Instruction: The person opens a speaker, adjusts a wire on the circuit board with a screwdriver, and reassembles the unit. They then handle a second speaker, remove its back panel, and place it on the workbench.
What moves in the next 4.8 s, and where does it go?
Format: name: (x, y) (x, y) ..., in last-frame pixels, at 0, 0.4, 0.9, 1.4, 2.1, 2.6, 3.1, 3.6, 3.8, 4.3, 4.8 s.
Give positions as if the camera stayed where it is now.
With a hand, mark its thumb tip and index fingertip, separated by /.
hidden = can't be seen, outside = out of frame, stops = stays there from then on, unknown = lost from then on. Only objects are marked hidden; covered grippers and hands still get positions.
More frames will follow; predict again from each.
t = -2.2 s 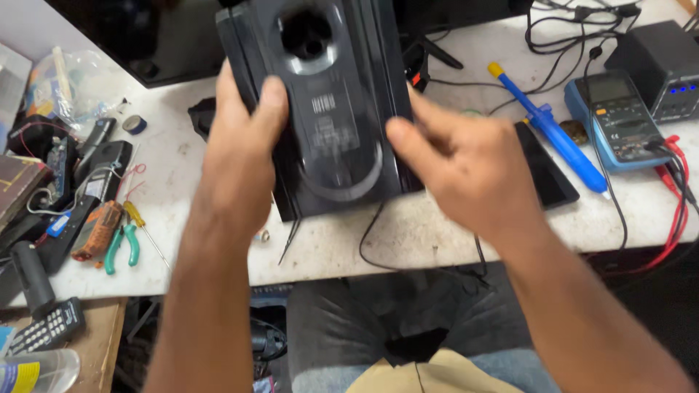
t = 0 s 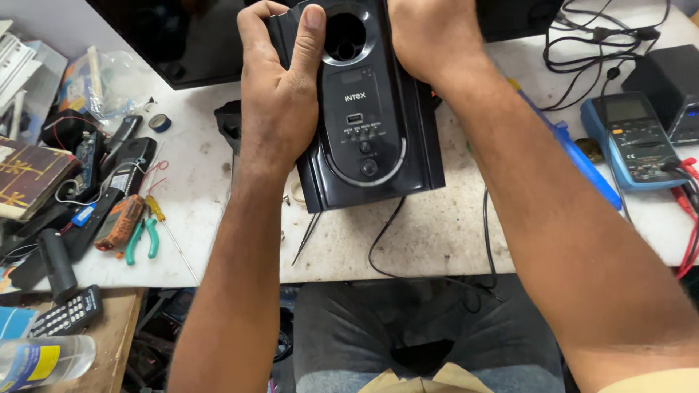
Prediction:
dark grey subwoofer cabinet: (358, 100) (365, 122) (420, 205) (417, 200) (410, 197) (406, 197) (410, 198) (416, 194) (411, 192) stops
black Intex front panel: (356, 100) (363, 126) (480, 293) (469, 283) (475, 285) (468, 277) (468, 276) (464, 280) (501, 319) (532, 332) (475, 289)
left hand: (313, 21)/(296, 22) (346, 61)/(295, 38) (366, 302)/(369, 228) (415, 98)/(356, 110) (417, 95)/(362, 104) (413, 98)/(362, 104) (412, 95)/(360, 102) (412, 92)/(359, 99) (409, 90)/(356, 98) (411, 95)/(356, 101) (410, 96)/(355, 100)

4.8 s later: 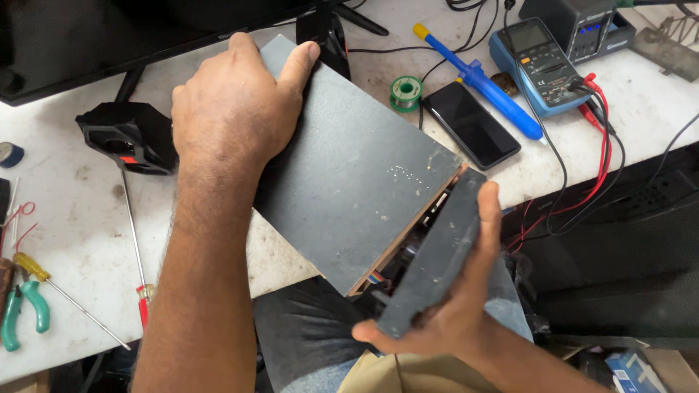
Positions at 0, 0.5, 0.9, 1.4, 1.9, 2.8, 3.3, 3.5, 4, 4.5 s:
dark grey subwoofer cabinet: (341, 169) (339, 171) (335, 170) (331, 173) (337, 174) (290, 189) (298, 169) (290, 154) (309, 136) (304, 160)
black Intex front panel: (431, 257) (425, 246) (425, 242) (409, 251) (427, 250) (236, 268) (231, 268) (221, 255) (216, 249) (236, 268)
left hand: (309, 50)/(246, 68) (311, 54)/(248, 73) (309, 54)/(248, 76) (303, 62)/(251, 84) (237, 201)/(190, 141) (84, 233)/(129, 183) (253, 275)/(287, 232) (266, 264)/(290, 237) (268, 230)/(285, 220) (225, 337)/(154, 266)
right hand: (361, 330)/(498, 200) (339, 303)/(482, 197) (340, 323)/(475, 190) (490, 181)/(436, 147) (497, 212)/(418, 110) (316, 312)/(320, 224) (296, 42)/(265, 30) (290, 57)/(264, 43) (303, 76)/(279, 46) (287, 78)/(273, 32)

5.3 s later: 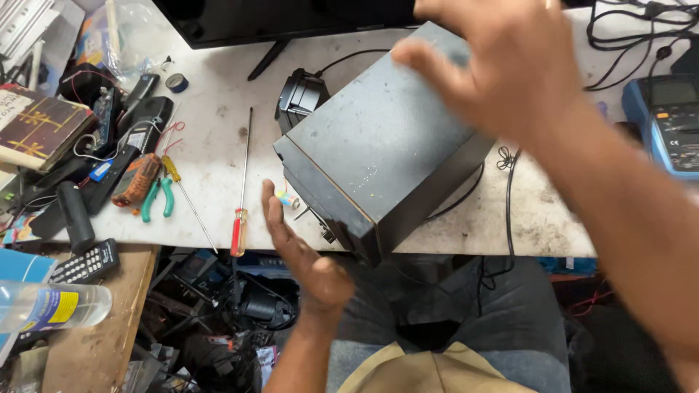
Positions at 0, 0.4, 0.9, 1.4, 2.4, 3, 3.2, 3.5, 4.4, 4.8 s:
dark grey subwoofer cabinet: (388, 136) (406, 120) (405, 122) (405, 120) (421, 126) (416, 202) (395, 296) (353, 375) (318, 379) (324, 375)
black Intex front panel: (325, 202) (323, 192) (324, 196) (326, 196) (335, 200) (260, 251) (251, 310) (229, 390) outside outside
left hand: (321, 255)/(281, 193) (264, 138)/(312, 122) (258, 160)/(306, 145) (296, 215)/(302, 224) (281, 215)/(264, 173) (209, 226)/(243, 179) (188, 286)/(236, 232) outside/(230, 332) (219, 385)/(258, 346) (223, 385)/(264, 353)

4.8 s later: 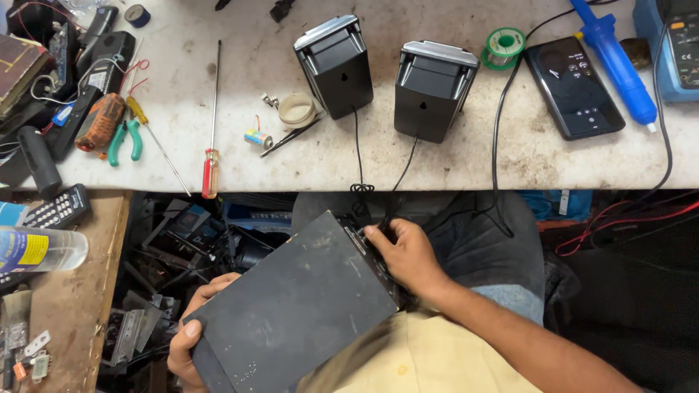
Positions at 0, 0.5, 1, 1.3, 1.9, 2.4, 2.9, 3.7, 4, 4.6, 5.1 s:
dark grey subwoofer cabinet: (295, 306) (296, 302) (290, 303) (291, 305) (293, 300) (252, 336) (248, 336) (245, 263) (243, 303) (287, 315) (260, 309)
black Intex front panel: (210, 360) (206, 354) (205, 350) (209, 357) (231, 356) (266, 305) (277, 305) (279, 268) (277, 299) (307, 302) (276, 286)
small black satellite speaker: (434, 91) (434, 91) (432, 82) (401, 16) (402, 30) stops
bundled black speaker cables: (362, 202) (363, 199) (385, 150) (354, 112) (395, 120) stops
left hand: (194, 316)/(240, 289) (196, 311)/(236, 287) (195, 317)/(236, 289) (190, 317)/(236, 287) (223, 290)/(261, 277) (182, 349)/(161, 308) (181, 326)/(187, 281) (236, 265)/(201, 237) (174, 270)/(210, 263) (213, 263)/(242, 272) (208, 145)/(185, 143)
right hand: (369, 227)/(369, 237) (362, 212)/(362, 220) (401, 153)/(414, 149) (375, 104)/(373, 86) (368, 262)/(367, 222) (332, 276)/(321, 260) (281, 274)/(304, 218) (284, 260)/(306, 191) (286, 249)/(296, 211) (318, 230)/(307, 239) (355, 362)/(303, 240)

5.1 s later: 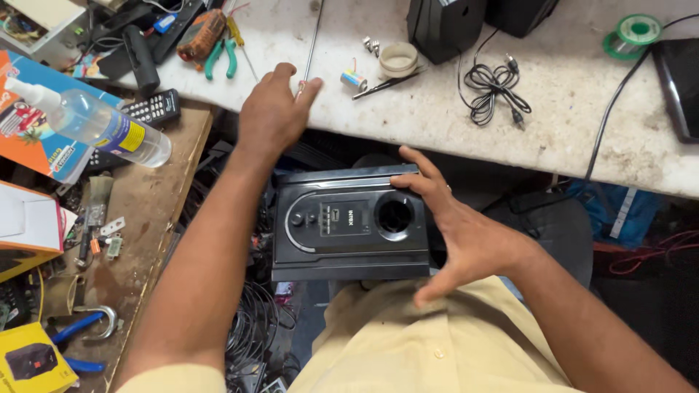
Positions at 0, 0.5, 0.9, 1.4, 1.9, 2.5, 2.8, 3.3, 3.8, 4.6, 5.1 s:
dark grey subwoofer cabinet: (352, 227) (357, 224) (339, 207) (348, 211) (353, 217) (364, 228) (375, 230) (376, 228) (375, 231) (372, 230) (363, 237)
black Intex front panel: (349, 221) (351, 204) (341, 189) (345, 194) (348, 200) (358, 215) (361, 206) (368, 211) (372, 213) (370, 221) (364, 226)
long red-handled screwdriver: (305, 76) (305, 130) (312, 214) (297, 236) (181, 199) (278, 197) (180, 210) (222, 210) (242, 211) (271, 96) (406, 68)
left hand: (322, 69)/(296, 64) (356, 124)/(343, 120) (413, 233)/(405, 217) (402, 230)/(388, 225) (264, 212)/(250, 199) (263, 206)/(269, 185) (171, 249)/(211, 244) (247, 268)/(285, 273) (251, 268)/(279, 276) (261, 95)/(282, 138) (444, 55)/(404, 127)
right hand: (419, 302)/(395, 178) (398, 269)/(392, 165) (392, 258)/(388, 161) (387, 264)/(384, 163) (397, 268)/(390, 163) (356, 286)/(327, 178) (356, 270)/(315, 174) (350, 276)/(312, 178) (350, 281)/(319, 179) (347, 293)/(338, 181) (329, 304)/(319, 210)

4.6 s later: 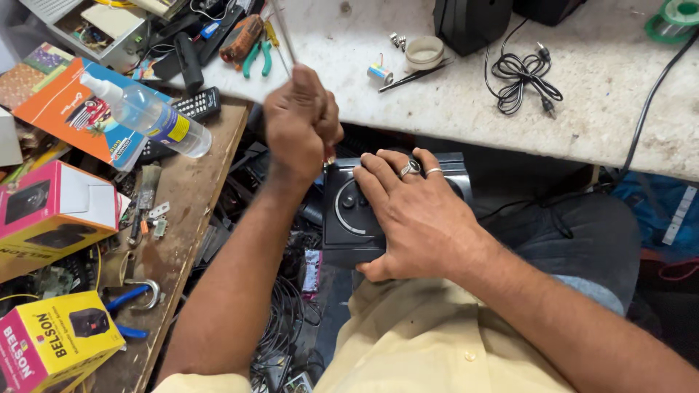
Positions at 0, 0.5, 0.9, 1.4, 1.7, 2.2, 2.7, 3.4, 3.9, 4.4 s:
dark grey subwoofer cabinet: (393, 213) (384, 220) (380, 212) (377, 217) (379, 206) (377, 200) (376, 202) (385, 201) (371, 181) (379, 176)
black Intex front panel: (391, 204) (385, 209) (381, 207) (374, 206) (371, 193) (355, 168) (355, 159) (366, 163) (364, 165) (372, 164)
long red-handled screwdriver: (300, 87) (443, 50) (422, 50) (428, 72) (304, 58) (279, 178) (367, 113) (369, 112) (387, 124) (378, 140)
left hand: (290, 79)/(308, 123) (461, 30)/(423, 105) (468, 38)/(434, 94) (454, 61)/(428, 100) (301, 20)/(337, 92) (241, 138)/(288, 198) (358, 70)/(378, 138) (403, 79)/(409, 143) (419, 105)/(411, 169) (412, 133)/(402, 176)
right hand: (367, 273)/(361, 165) (349, 283)/(342, 192) (349, 274)/(349, 179) (348, 274)/(347, 199) (390, 215)/(369, 177) (397, 239)/(390, 142) (397, 221)/(390, 135) (403, 217)/(400, 148) (406, 217)/(406, 152) (407, 215)/(411, 148)

